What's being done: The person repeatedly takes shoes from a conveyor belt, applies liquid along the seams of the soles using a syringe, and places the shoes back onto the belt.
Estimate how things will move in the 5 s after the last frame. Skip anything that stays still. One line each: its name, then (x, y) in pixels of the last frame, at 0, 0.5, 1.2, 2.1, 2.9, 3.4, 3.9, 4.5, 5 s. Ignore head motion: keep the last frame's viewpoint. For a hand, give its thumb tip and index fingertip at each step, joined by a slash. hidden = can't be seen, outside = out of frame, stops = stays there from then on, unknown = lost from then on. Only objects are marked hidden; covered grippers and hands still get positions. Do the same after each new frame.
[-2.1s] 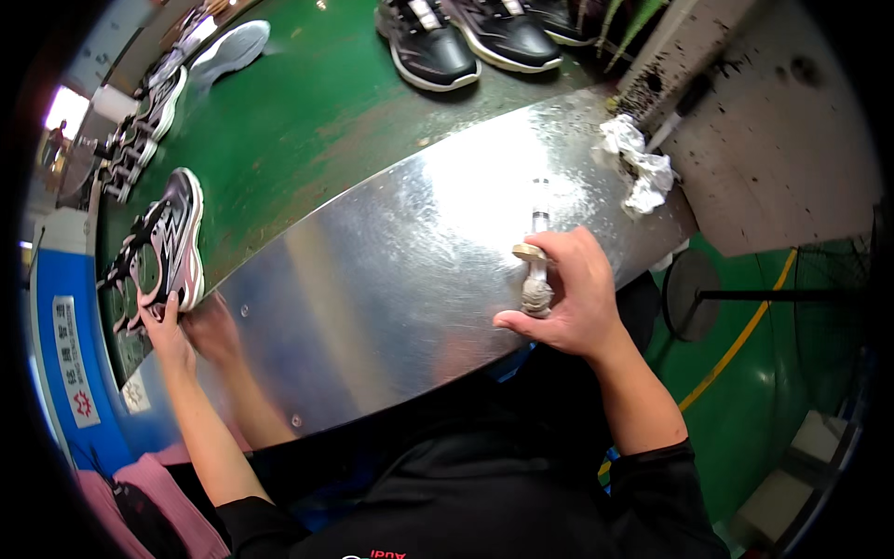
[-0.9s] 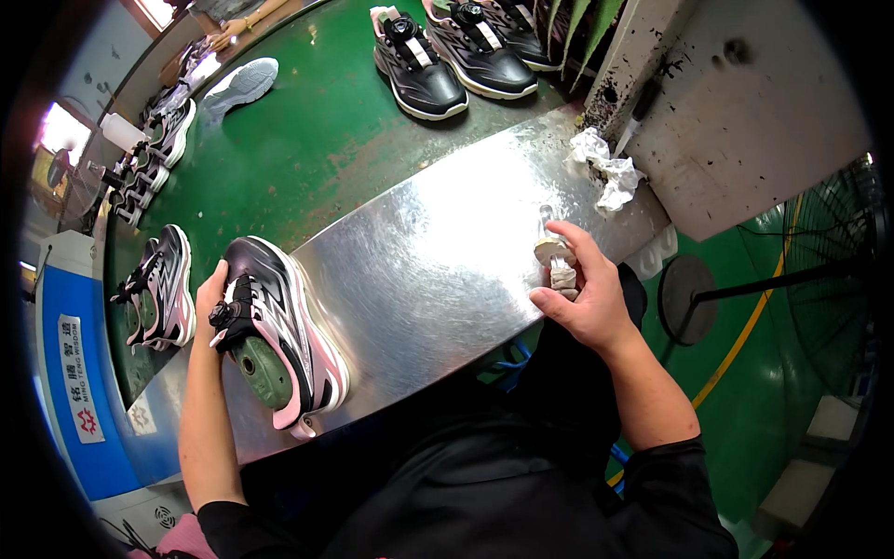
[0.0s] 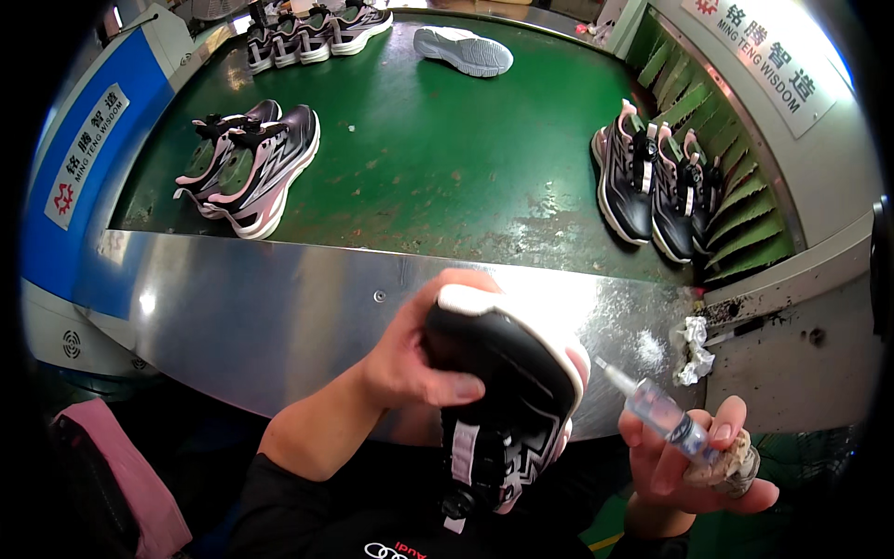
clear syringe with wrapped plunger: (673, 423) (653, 441) (640, 444) (619, 434) (591, 472) (584, 486) (575, 485) (561, 471) (550, 461)
black and pink sneaker: (503, 398) (517, 416) (511, 418) (497, 375) (486, 363) (470, 370) (448, 378) (413, 379) (392, 379)
left hand: (477, 399)/(498, 294) (498, 437)/(521, 328) (489, 433)/(511, 333) (454, 351)/(471, 254) (404, 259)/(471, 243) (402, 245)/(446, 241) (400, 239)/(437, 235) (353, 283)/(394, 283) (323, 364)/(356, 342)
right hand: (773, 478)/(719, 439) (780, 482)/(702, 450) (763, 516)/(694, 462) (699, 516)/(652, 447) (653, 542)/(620, 485) (642, 553)/(612, 502) (624, 556)/(599, 502) (585, 558)/(578, 493) (560, 549)/(562, 481)

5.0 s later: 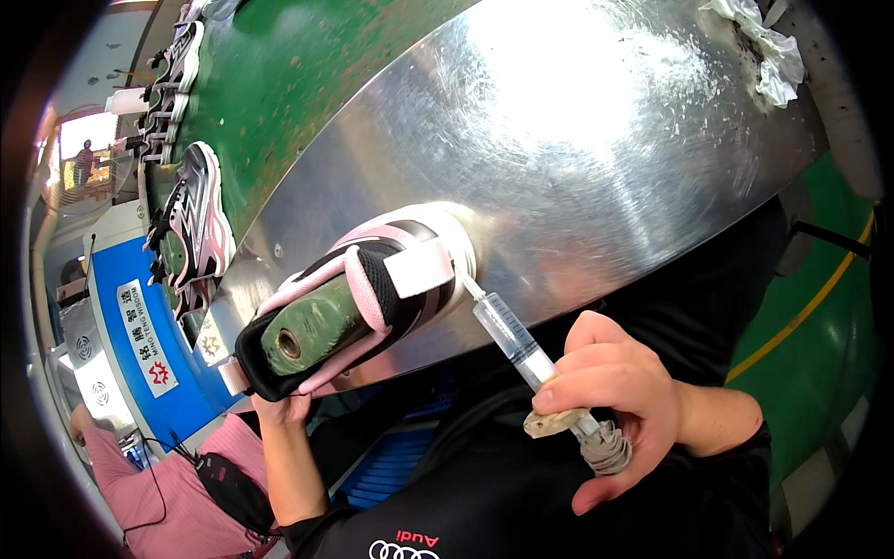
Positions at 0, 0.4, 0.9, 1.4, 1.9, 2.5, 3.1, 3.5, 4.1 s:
clear syringe with wrapped plunger: (531, 361) (528, 377) (520, 403) (581, 496) (681, 546) (693, 512) (675, 481) (689, 461) (701, 126)
black and pink sneaker: (356, 305) (376, 317) (397, 315) (397, 337) (470, 318) (504, 281) (493, 256) (484, 235) (461, 209)
left hand: (270, 344)/(294, 300) (307, 406)/(317, 365) (394, 461)/(411, 383) (449, 469)/(477, 392) (539, 437)/(576, 315) (593, 420)/(629, 273) (597, 419)/(636, 348) (612, 383)/(653, 323) (423, 393)/(454, 245)
right hand: (570, 514)/(538, 407) (561, 521)/(534, 426) outside/(516, 465) outside/(571, 551) unknown

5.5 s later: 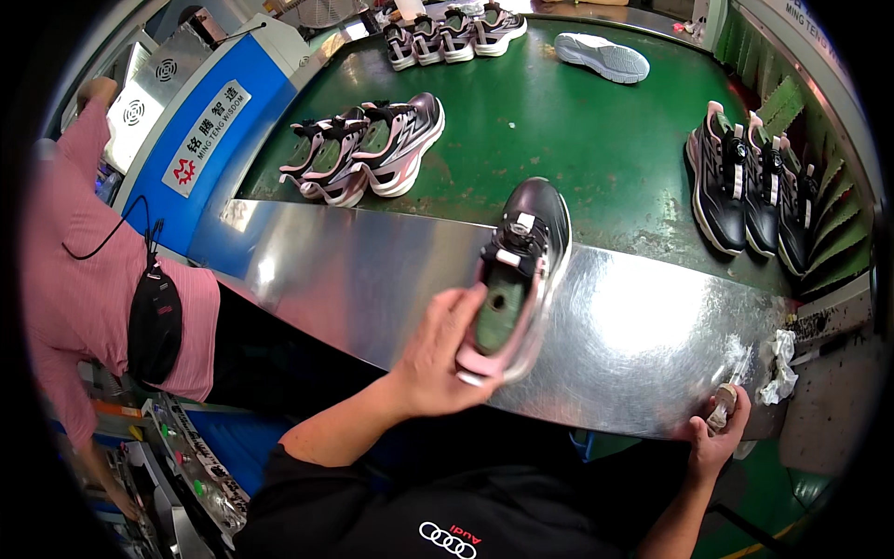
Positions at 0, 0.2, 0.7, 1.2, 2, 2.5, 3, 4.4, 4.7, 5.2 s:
clear syringe with wrapped plunger: (726, 393) (737, 402) (735, 428) (744, 429) (686, 416) (692, 406) (681, 397) (626, 472) (624, 474) (615, 470)
black and pink sneaker: (517, 279) (539, 291) (566, 303) (577, 359) (583, 387) (572, 372) (561, 342) (558, 329) (562, 337) (537, 348)
left hand: (491, 372)/(488, 294) (484, 304)/(478, 244) (576, 211)/(566, 210) (552, 342)/(576, 244) (546, 402)/(588, 289) (546, 377)/(580, 264) (532, 318)/(562, 229) (513, 203)/(551, 213) (518, 205)/(556, 211) (490, 213)/(524, 219)
right hand: (695, 421)/(731, 386) (713, 436)/(746, 392) (720, 471)/(746, 414) unknown

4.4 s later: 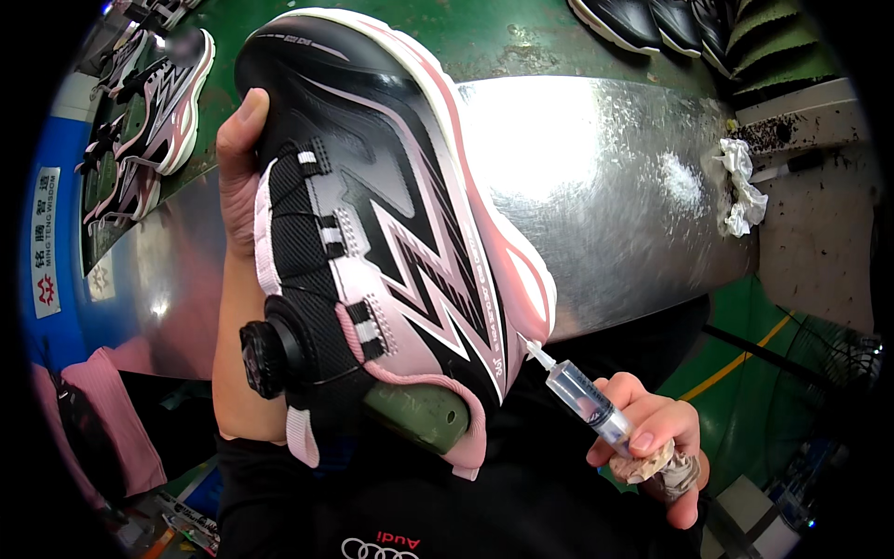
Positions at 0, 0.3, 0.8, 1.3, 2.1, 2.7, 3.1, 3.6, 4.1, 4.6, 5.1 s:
clear syringe with wrapped plunger: (596, 411) (594, 401) (579, 395) (559, 369) (545, 383) (567, 463) (638, 509) (677, 489) (656, 464) (652, 450) (707, 257)
black and pink sneaker: (394, 238) (396, 244) (362, 271) (346, 279) (378, 321) (417, 314) (487, 338) (531, 310) (559, 279) (550, 254) (452, 305)
left hand: (240, 91)/(308, 69) (253, 88)/(321, 63) (235, 123)/(290, 100) (222, 211)/(280, 187) (298, 435)/(306, 362) (393, 467)/(434, 385) (486, 460)/(533, 398) (585, 404)/(614, 339) (617, 386)/(639, 353) (625, 368)/(661, 328) (434, 461)/(471, 367)
right hand: (687, 526)/(642, 448) (669, 511)/(631, 440) (643, 507)/(610, 431) (604, 501)/(582, 406) (572, 525)/(562, 425) outside/(580, 491) outside/(653, 552) outside/(665, 545) (573, 539)/(620, 514) (588, 507)/(613, 498) (643, 329)/(701, 268)

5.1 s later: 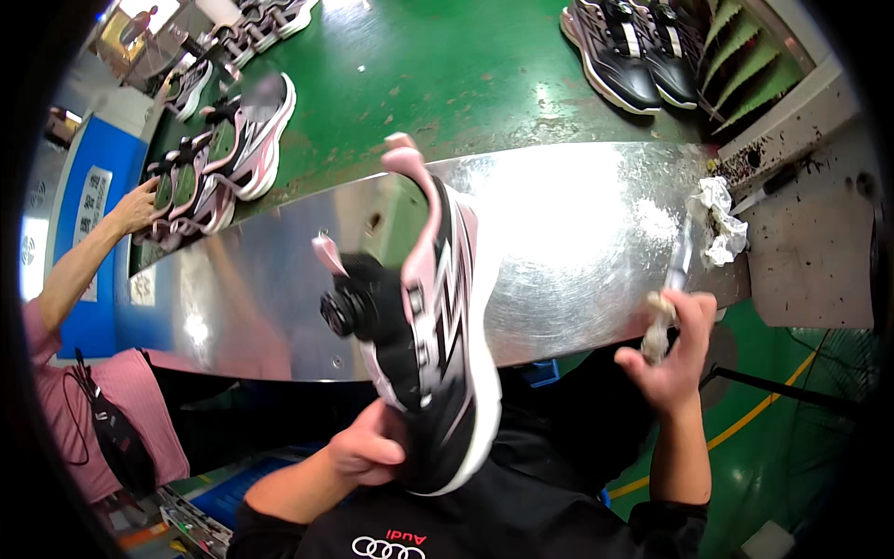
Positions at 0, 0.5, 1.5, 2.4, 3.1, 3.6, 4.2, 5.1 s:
clear syringe with wrapped plunger: (670, 286) (648, 251) (652, 252) (672, 304) (507, 358) (454, 363) (507, 337) (527, 363)
black and pink sneaker: (426, 321) (550, 47) stops
black and pink sneaker: (256, 137) (256, 137) (292, 199) (412, 235) (320, 306) (319, 312) (310, 284) (369, 250)
left hand: (409, 457)/(453, 388) (530, 149)/(534, 144) (281, 255)/(248, 188) (387, 131)/(377, 110) (341, 347)/(334, 195) (348, 358)/(331, 208) (321, 306)/(325, 176) (272, 183)/(341, 149)
right hand: (613, 359)/(666, 297) (598, 306)/(646, 254) (605, 308)/(651, 255) (660, 385)/(682, 288) unknown

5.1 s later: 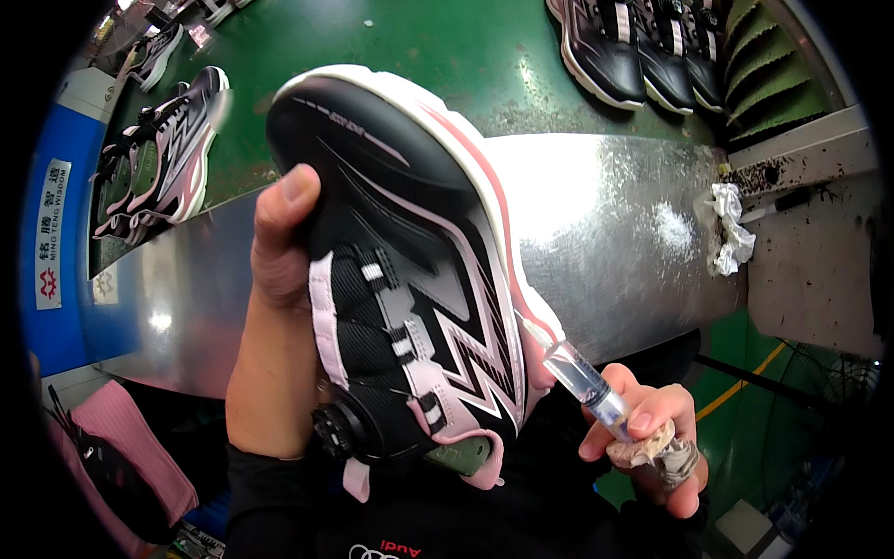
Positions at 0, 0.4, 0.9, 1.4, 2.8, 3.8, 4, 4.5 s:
clear syringe with wrapped plunger: (594, 393) (590, 434) (589, 433) (570, 411) (543, 461) (662, 513) (661, 506) (641, 488)
black and pink sneaker: (416, 273) (426, 281) (420, 296) (372, 321) (405, 340) (522, 361) (531, 354) (557, 338)
left hand: (268, 176)/(364, 127) (279, 142)/(356, 114) (287, 148)/(350, 123) (245, 206)/(294, 207) (389, 489)/(404, 408) (562, 440)/(596, 373) (581, 415)/(605, 347) (601, 421)/(622, 391)
right hand: (696, 511)/(642, 423) (668, 537)/(629, 467) (654, 526)/(620, 463) (623, 521)/(598, 444) outside/(555, 493) outside outside/(647, 557) (581, 536)/(607, 527)

